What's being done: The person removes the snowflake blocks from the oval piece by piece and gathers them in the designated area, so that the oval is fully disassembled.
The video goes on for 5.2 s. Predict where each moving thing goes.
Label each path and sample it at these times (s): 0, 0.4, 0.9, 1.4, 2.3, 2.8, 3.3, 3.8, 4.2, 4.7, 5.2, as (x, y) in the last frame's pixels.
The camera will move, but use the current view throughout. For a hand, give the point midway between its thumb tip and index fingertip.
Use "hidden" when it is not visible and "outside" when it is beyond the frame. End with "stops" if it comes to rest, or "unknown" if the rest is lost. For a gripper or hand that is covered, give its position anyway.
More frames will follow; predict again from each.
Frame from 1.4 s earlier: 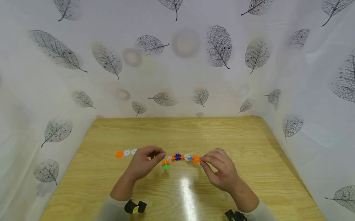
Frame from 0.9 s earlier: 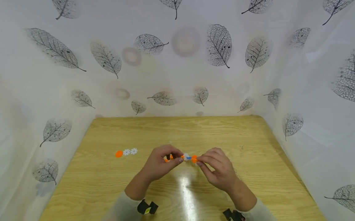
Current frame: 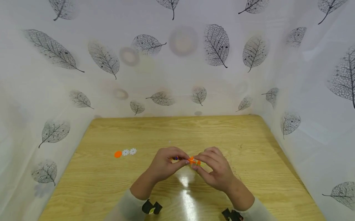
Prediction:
orange snowflake block: (191, 161) (189, 160) (188, 159) (181, 154) (155, 149) (140, 148) (123, 147) (112, 154) stops
left hand: (189, 162) (187, 161) (186, 161) (178, 156) (153, 150) (137, 149) (120, 149) (108, 154) (105, 157) stops

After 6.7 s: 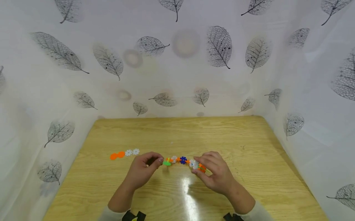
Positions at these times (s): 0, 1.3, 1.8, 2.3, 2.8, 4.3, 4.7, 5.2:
white snowflake block: (194, 165) (191, 168) (188, 164) (186, 163) (175, 157) (140, 158) (137, 160) (136, 158)
green snowflake block: hidden hidden (191, 168) (189, 166) (190, 166) (199, 166) stops
left hand: (162, 161) (188, 172) (183, 169) (181, 168) (170, 159) (135, 160) (132, 163) (130, 161)
right hand: (193, 166) (186, 169) (190, 169) (190, 170) (194, 169) (201, 169) stops

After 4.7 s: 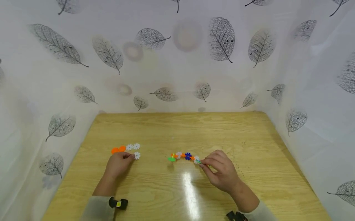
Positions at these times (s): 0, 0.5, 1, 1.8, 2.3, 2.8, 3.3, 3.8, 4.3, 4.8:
green snowflake block: (199, 162) (198, 163) (199, 162) (198, 162) (197, 161) (195, 161) (193, 161) (191, 160) (189, 161) (172, 148)
left hand: (133, 158) (131, 156) (131, 155) (133, 153) (154, 154) (184, 161) (191, 162) (189, 161) (187, 161) (169, 149)
right hand: (200, 165) (199, 166) (200, 166) (199, 165) (200, 164) (198, 165) (196, 166) (193, 164) (193, 164) (199, 163)

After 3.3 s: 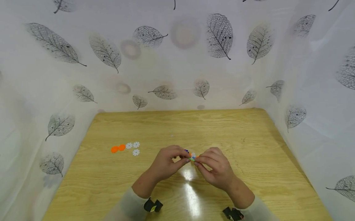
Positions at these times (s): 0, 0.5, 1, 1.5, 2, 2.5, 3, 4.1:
green snowflake block: (192, 159) (190, 158) (188, 159) (171, 146) (164, 146) (158, 147) (152, 147) (131, 146)
left hand: (190, 160) (187, 159) (186, 159) (168, 147) (161, 148) (155, 149) (148, 148) (127, 148)

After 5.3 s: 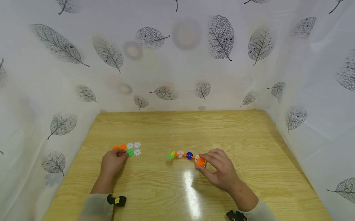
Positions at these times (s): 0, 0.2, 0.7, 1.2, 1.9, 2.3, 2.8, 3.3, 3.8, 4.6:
orange snowflake block: (201, 162) (201, 162) (202, 162) (201, 162) (199, 162) (196, 162) (193, 163) (191, 162) (188, 160) (178, 154)
left hand: (126, 153) (126, 153) (125, 153) (130, 151) (158, 154) (176, 160) (191, 164) (188, 165) (185, 162) (175, 155)
right hand: (198, 163) (197, 163) (198, 162) (197, 163) (196, 163) (192, 163) (189, 165) (192, 164) (194, 164) (196, 163)

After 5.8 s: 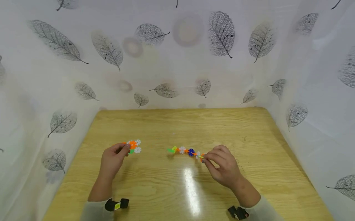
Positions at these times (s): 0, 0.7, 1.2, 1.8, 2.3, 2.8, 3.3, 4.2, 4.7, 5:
multicolored snowflake block assembly: (190, 152) (189, 152) (189, 153) (189, 153) (189, 152) (189, 154) (188, 154) (192, 155) (192, 156) (193, 159)
orange snowflake block: (132, 145) (123, 148) (122, 151) stops
left hand: (130, 147) (120, 150) (117, 153) (117, 154) (117, 154) (126, 152) (152, 155) (192, 160) (191, 160) (189, 160)
right hand: (202, 160) (202, 161) (201, 160) (201, 161) (201, 161) (200, 162) (199, 162) (197, 163) (195, 162) (192, 162)

